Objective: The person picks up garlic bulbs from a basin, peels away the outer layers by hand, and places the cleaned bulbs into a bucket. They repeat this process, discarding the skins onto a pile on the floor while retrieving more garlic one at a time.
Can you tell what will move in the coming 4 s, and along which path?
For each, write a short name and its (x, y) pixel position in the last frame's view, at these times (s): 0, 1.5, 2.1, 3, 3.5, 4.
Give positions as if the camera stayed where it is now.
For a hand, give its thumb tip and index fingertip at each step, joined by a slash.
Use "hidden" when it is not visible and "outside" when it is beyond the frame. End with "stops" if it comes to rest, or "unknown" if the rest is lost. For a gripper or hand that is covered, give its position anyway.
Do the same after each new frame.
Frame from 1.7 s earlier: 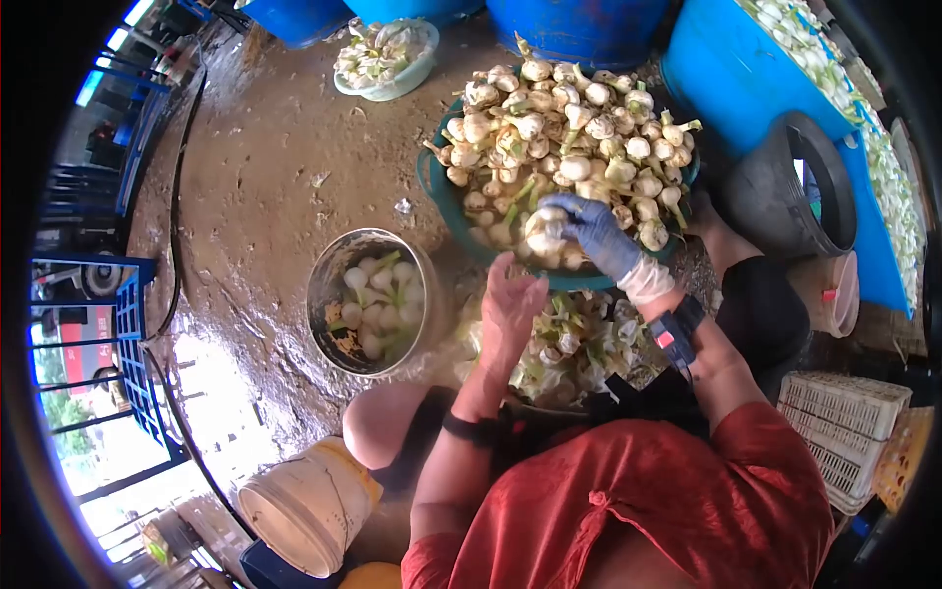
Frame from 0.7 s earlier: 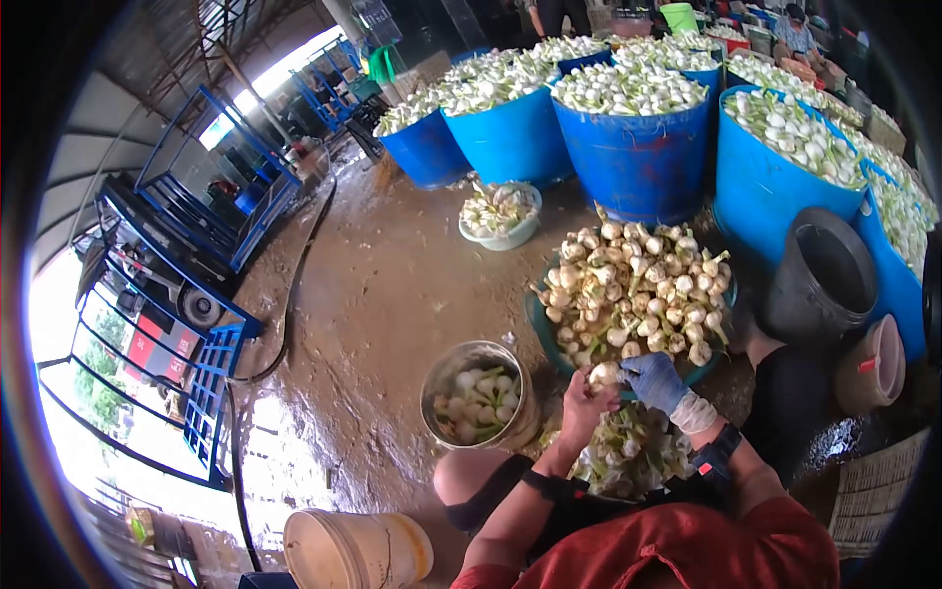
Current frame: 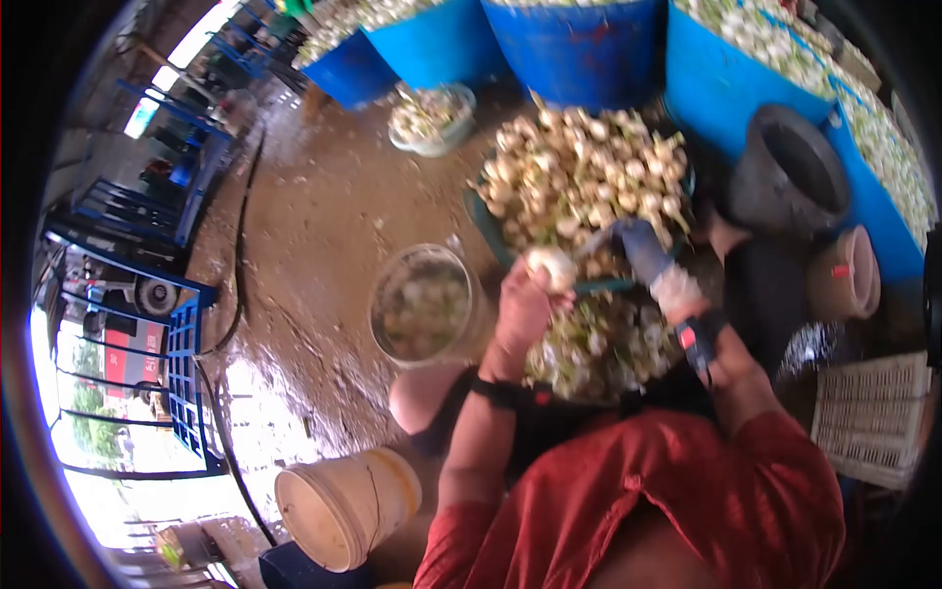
large white garlic bulb: (551, 269) (574, 285) (580, 306) (565, 294) (556, 287) (566, 293)
left hand: (545, 267)/(552, 252) (569, 302)/(571, 276) (584, 306)/(575, 276) (555, 277)/(565, 271) (540, 266)/(551, 264) (571, 285)/(564, 273)
right hand: (612, 229)/(608, 239) (587, 296)/(591, 295) (602, 274)/(600, 279) (598, 291)/(589, 284) (576, 296)/(582, 269) (589, 329)/(592, 310)

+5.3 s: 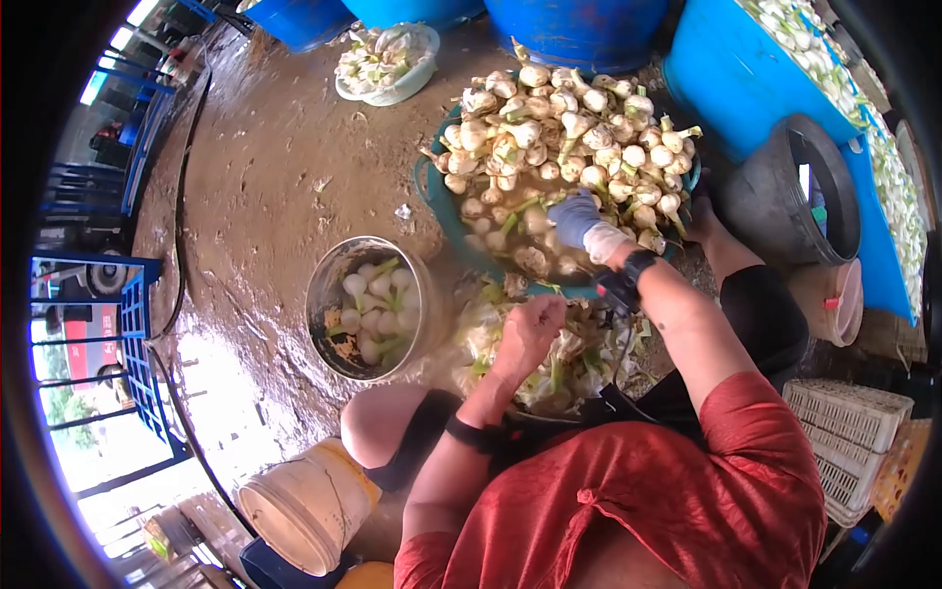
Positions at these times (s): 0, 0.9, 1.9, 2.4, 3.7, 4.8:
white garlic bulb with green stem: (559, 225) (541, 297) (541, 310) (543, 311) (515, 345) (497, 340)
left hand: (562, 306)/(562, 307) (562, 311)/(527, 283) (514, 298)/(546, 308) (528, 311)/(530, 282) (502, 305)/(522, 301) (462, 300)/(490, 312)
right hand: (562, 227)/(558, 220) (558, 262)/(550, 277) (561, 301)/(560, 277) (562, 279)/(563, 259) (535, 351)/(534, 322) (558, 376)/(555, 369)

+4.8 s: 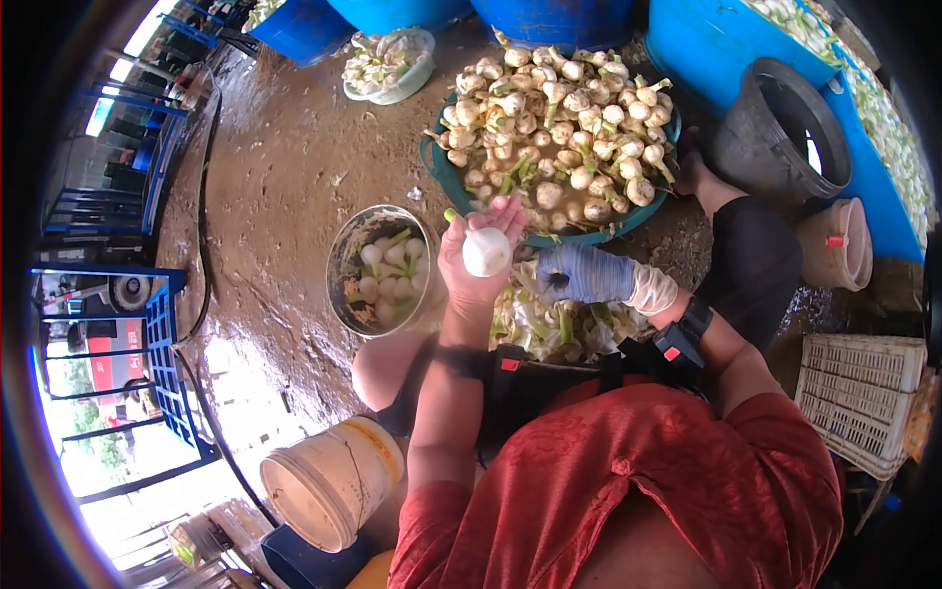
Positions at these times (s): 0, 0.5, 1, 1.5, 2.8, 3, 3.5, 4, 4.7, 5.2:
white garlic bulb with green stem: (486, 252) (509, 225) (693, 9) hidden hidden hidden hidden hidden hidden hidden
brownish garlic bulb: hidden hidden hidden hidden (527, 232) (530, 236) (535, 236) (540, 238) (550, 232) hidden
left hand: (453, 218)/(477, 226) (481, 219)/(489, 217) (517, 226)/(525, 236) (530, 220)/(538, 233) (544, 242)/(529, 217) (541, 250)/(532, 227) (549, 251)/(539, 226) (545, 248)/(542, 219) (537, 246)/(526, 229) (515, 232)/(514, 223)
right hand: (551, 295)/(547, 289) (529, 262)/(531, 220) (687, 54)/(677, 41) (543, 207)/(532, 197) (549, 230)/(546, 216) (553, 226)/(556, 222) (560, 233)/(564, 229) (591, 222)/(596, 227) (570, 222)/(570, 213) (604, 227)/(604, 224)

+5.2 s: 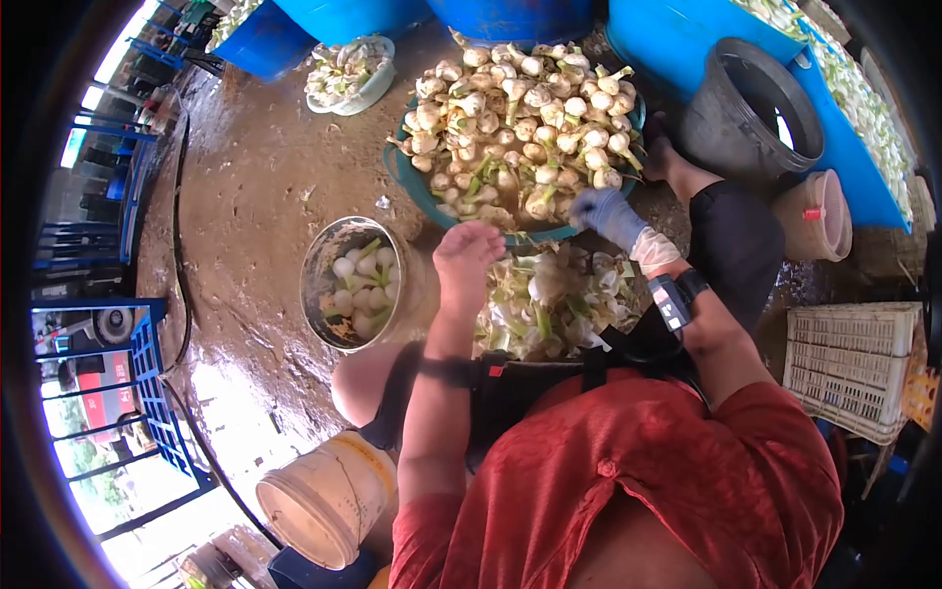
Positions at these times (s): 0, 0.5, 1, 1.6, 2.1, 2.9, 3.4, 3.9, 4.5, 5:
white garlic bulb with green stem: (542, 205) (534, 203) (495, 215) (495, 229) (487, 230) (495, 237) (491, 247) (466, 254) (481, 251) (483, 246)
left hand: (481, 233)/(480, 224) (508, 229)/(509, 233) (493, 216)/(483, 199) (513, 238)/(482, 210) (491, 224)/(504, 223) (510, 255)/(489, 217) (508, 264)/(490, 226) (481, 266)/(461, 241) (489, 262)/(479, 232) (497, 258)/(479, 228)
right hand: (572, 219)/(572, 216) (538, 190)/(539, 187) (538, 173)/(533, 185) (514, 214)/(513, 210) (509, 225)/(509, 209) (532, 242)/(526, 219) (528, 219)/(526, 216) (505, 240)/(497, 235) (512, 242)/(514, 234) (513, 249)/(512, 237)

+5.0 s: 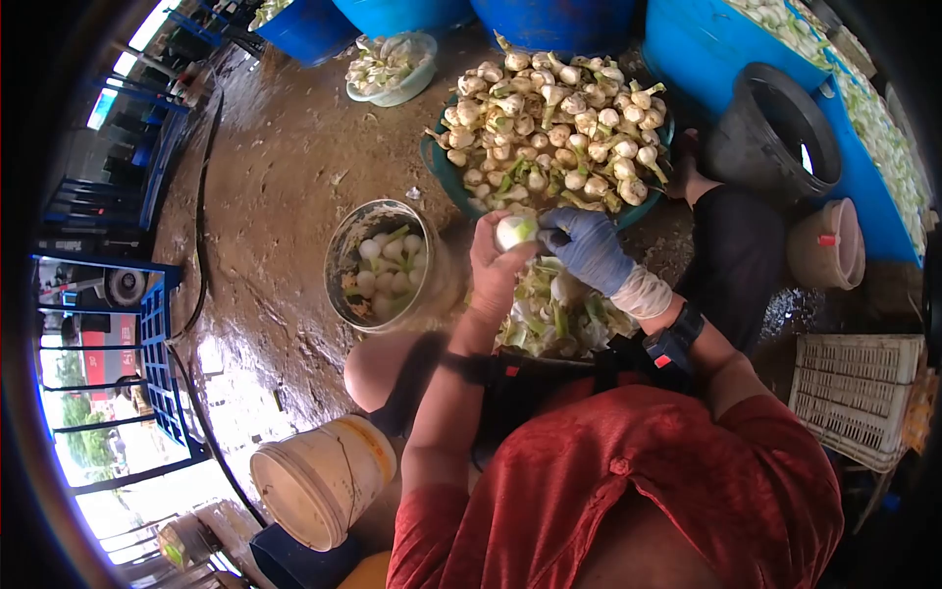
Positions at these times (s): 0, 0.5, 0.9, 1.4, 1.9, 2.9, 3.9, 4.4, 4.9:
white garlic bulb with green stem: (515, 233) (520, 242) (484, 242) (557, 287) outside hidden hidden hidden hidden
small white garlic bulb: hidden hidden hidden hidden hidden (538, 185) (513, 231) (516, 227) (526, 245)
left hand: (528, 244)/(513, 215) (525, 248)/(527, 218) (459, 225)/(475, 219) (562, 262)/(570, 253) (557, 224)/(563, 236) (529, 204)/(523, 204) (487, 212)/(514, 214) (510, 217)/(527, 220) (534, 246)/(529, 216)
right hand: (544, 237)/(544, 226) (555, 218)/(558, 220) (580, 249)/(588, 243) (575, 256)/(556, 241) (704, 58)/(698, 51) (551, 165)/(549, 165) (530, 218)/(525, 208) (539, 218)/(537, 208) (557, 230)/(562, 219)

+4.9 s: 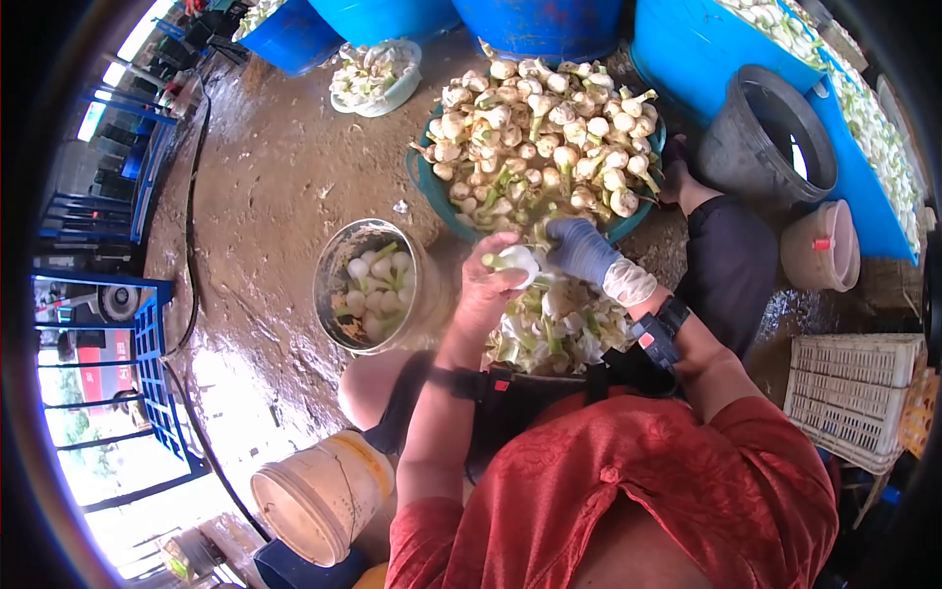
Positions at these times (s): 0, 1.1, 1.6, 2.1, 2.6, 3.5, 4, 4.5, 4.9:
small white garlic bulb: (515, 267) (489, 265) (506, 260) (534, 231) (378, 273) (378, 273) (378, 273) (378, 273) hidden
garlic bulb with long green stem: hidden hidden hidden hidden hidden (514, 235) (466, 249) (464, 249) (484, 241)
left hand: (522, 274)/(517, 240) (467, 243)/(508, 224) (510, 274)/(507, 255) (523, 291)/(530, 289) (530, 308)/(546, 294) (501, 245)/(483, 240) (479, 264)/(449, 262) (470, 252)/(458, 241) (464, 231)/(493, 234)
right hand: (546, 250)/(552, 239) (517, 304)/(518, 298) (513, 264)/(517, 242) (537, 209)/(535, 209) (529, 184)/(528, 172) (522, 198)/(514, 204) (485, 230)/(482, 234) (492, 233)/(490, 238) (505, 234)/(503, 221)

